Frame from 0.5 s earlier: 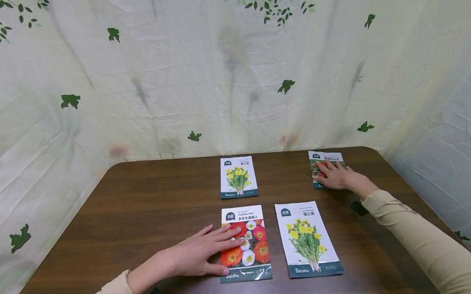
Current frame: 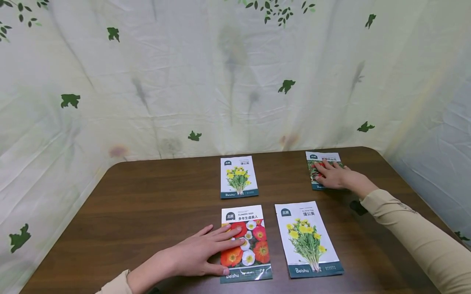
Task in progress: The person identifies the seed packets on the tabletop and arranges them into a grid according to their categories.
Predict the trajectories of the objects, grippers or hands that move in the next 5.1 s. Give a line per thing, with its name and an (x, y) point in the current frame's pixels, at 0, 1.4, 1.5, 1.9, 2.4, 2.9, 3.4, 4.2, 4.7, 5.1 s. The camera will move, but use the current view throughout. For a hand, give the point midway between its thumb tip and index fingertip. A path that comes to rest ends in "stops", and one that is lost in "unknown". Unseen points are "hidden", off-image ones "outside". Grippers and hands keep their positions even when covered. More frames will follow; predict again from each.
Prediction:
seed packet with red and green plant picture: hidden (320, 171) (320, 171) (317, 172) (313, 171) (310, 172) (307, 172) hidden hidden (296, 173)

